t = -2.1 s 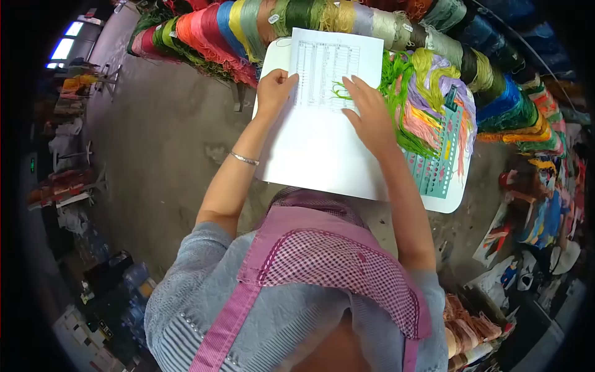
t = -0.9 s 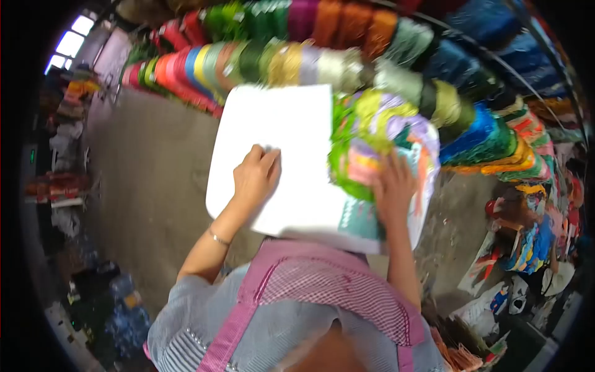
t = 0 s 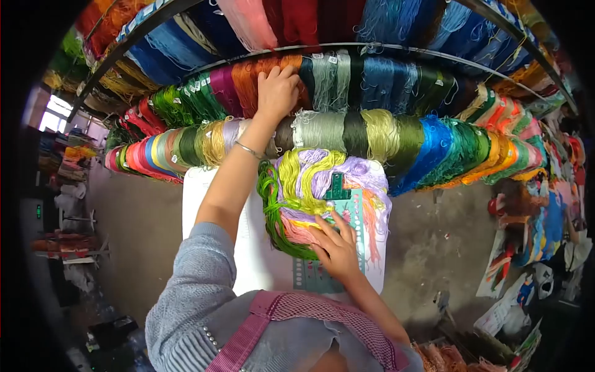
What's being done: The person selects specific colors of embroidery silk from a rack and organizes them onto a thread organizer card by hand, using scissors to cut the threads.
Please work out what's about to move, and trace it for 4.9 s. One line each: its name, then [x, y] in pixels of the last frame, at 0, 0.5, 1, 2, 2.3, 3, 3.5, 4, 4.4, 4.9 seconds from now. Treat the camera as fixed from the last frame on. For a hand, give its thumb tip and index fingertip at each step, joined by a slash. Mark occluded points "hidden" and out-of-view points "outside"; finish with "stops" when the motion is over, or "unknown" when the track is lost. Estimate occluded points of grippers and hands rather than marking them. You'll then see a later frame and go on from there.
dark teal thread strand: hidden hidden [324, 108] [318, 115] [326, 114] [316, 141] [335, 224] [348, 287] [353, 283] [349, 286]
left hand: [295, 87]/[297, 81] [310, 81]/[304, 80] [322, 110]/[319, 116] [312, 62]/[308, 72] [286, 72]/[289, 71] [291, 152]/[297, 147] [208, 231]/[214, 228] [287, 271]/[294, 268] [286, 259]/[288, 247] [288, 270]/[295, 267]
right hand: [314, 245]/[314, 229] [324, 242]/[322, 228] [335, 85]/[324, 87] [334, 99]/[329, 103] [339, 100]/[332, 106] [336, 132]/[325, 138] [474, 305]/[478, 304] [306, 272]/[307, 266] [308, 269]/[311, 268] [298, 274]/[303, 267]

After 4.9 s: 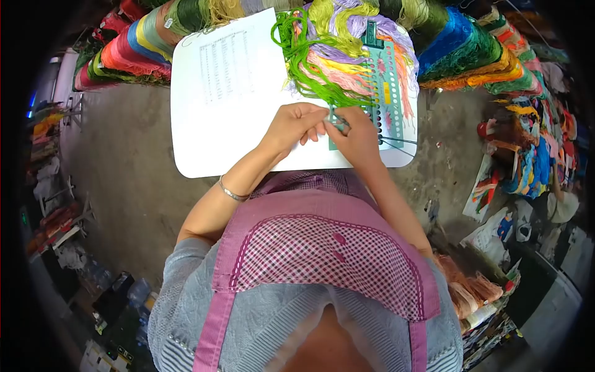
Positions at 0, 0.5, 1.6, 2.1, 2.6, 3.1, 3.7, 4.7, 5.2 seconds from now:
dark teal thread strand: [389, 140] [342, 119] [259, 109] stops
dark teal thread strand: hidden hidden hidden outside outside [403, 18] [417, 130] [294, 98] [339, 112]
left hand: [322, 114]/[328, 115] [305, 104]/[312, 102] outside outside outside outside [420, 119]/[428, 130] [322, 109]/[329, 117] [345, 116]/[345, 123]
right hand: [331, 123]/[338, 114] [332, 123]/[340, 115] [376, 113]/[375, 97] [400, 99]/[400, 90] outside [446, 86]/[445, 89] [426, 140]/[416, 130] [365, 128]/[360, 128] [348, 129]/[356, 119]

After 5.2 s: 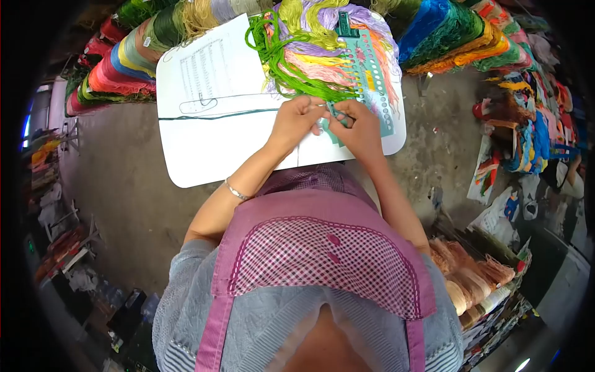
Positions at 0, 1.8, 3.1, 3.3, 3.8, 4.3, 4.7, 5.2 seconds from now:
dark teal thread strand: [321, 106] [247, 73] stops
dark teal thread strand: hidden hidden outside outside outside outside [307, 5] [254, 100]
left hand: [326, 109]/[326, 116] outside outside outside outside outside [78, 184]/[81, 188] [321, 107]/[329, 111]
right hand: [331, 122]/[338, 110] [559, 139]/[558, 141] [411, 17]/[404, 16] [413, 16]/[406, 16] outside outside [497, 180]/[499, 184] [375, 121]/[373, 116]

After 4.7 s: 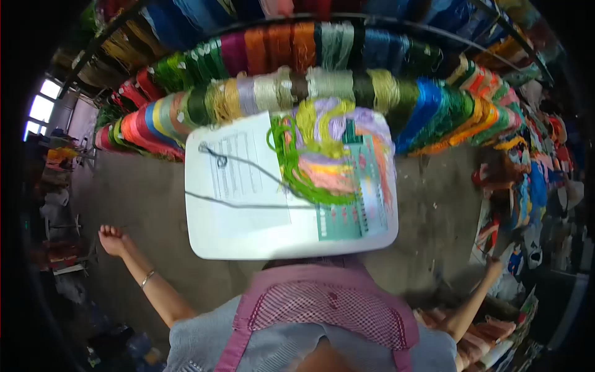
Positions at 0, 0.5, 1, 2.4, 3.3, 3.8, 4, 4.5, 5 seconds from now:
dark teal thread strand: [319, 113] [271, 198] [339, 211] [263, 171] [263, 171] hidden hidden hidden hidden
dark teal thread strand: hidden hidden hidden hidden [320, 46] [318, 48] [321, 52] [348, 82] [357, 142]
left hand: [103, 223]/[106, 228] [326, 212]/[332, 215] [337, 209]/[336, 217] [160, 142]/[167, 147] [320, 49]/[315, 48] [316, 45]/[316, 49] [319, 48]/[321, 53] [370, 134]/[369, 131] [276, 148]/[281, 150]
right hand: [488, 249]/[491, 252] [370, 223]/[368, 218] [344, 219]/[349, 214] [327, 204]/[331, 188] [545, 186]/[541, 180] [478, 155]/[474, 152] [449, 132]/[444, 129] [369, 81]/[361, 83] [482, 247]/[484, 250]

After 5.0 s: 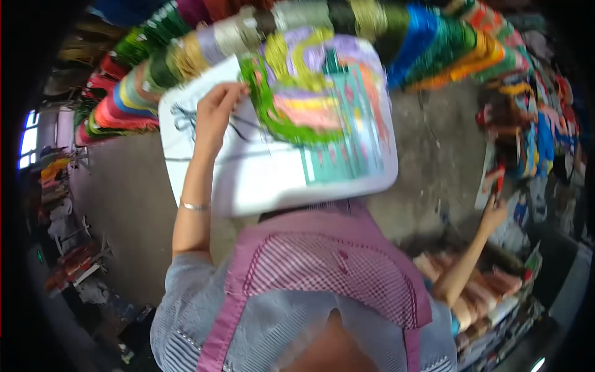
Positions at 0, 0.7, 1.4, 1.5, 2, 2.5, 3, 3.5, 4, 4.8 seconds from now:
green organizer card with colored threads: [349, 126] [350, 117] [349, 121] [348, 120] [345, 121] [346, 121] [346, 119] [346, 118] [346, 116] [346, 93]
dark teal thread strand: [336, 69] [354, 156] [336, 148] [330, 149] [272, 139] hidden hidden hidden hidden hidden
dark teal thread strand: hidden hidden hidden hidden hidden hidden outside outside outside [312, 22]
left hand: [240, 90]/[248, 91] [336, 153]/[341, 153] [319, 148]/[324, 147] [311, 147]/[318, 145] [231, 130]/[230, 140] outside outside outside outside [366, 109]/[366, 109]
right hand: [492, 193]/[494, 197] [349, 153]/[351, 150] [346, 160]/[351, 149] [344, 161]/[349, 149] [345, 162]/[353, 142] [347, 158]/[351, 148] [352, 153]/[354, 144] [351, 153]/[355, 144] [351, 151]/[355, 143] [375, 74]/[362, 68]

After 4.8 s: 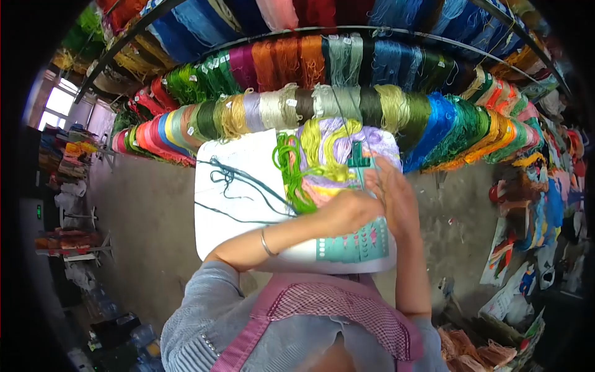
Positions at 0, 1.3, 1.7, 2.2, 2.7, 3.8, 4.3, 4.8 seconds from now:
green organizer card with colored threads: [363, 191] [359, 215] [360, 209] [360, 204] [359, 213] [358, 206] stops
dark teal thread strand: [344, 121] [360, 237] [366, 234] [359, 235] [326, 217] hidden hidden hidden
left hand: [377, 207]/[377, 206] [353, 240]/[360, 234] [359, 233]/[361, 236] [343, 229]/[348, 232] [294, 196]/[295, 204] [233, 195]/[234, 176] [255, 214]/[254, 199] [314, 220]/[315, 212]
right hand: [389, 177]/[379, 168] [366, 240]/[367, 236] [365, 239]/[367, 233] [361, 240]/[367, 230] [361, 239]/[370, 225] [360, 240]/[370, 225] [425, 180]/[426, 174] [466, 75]/[472, 76]

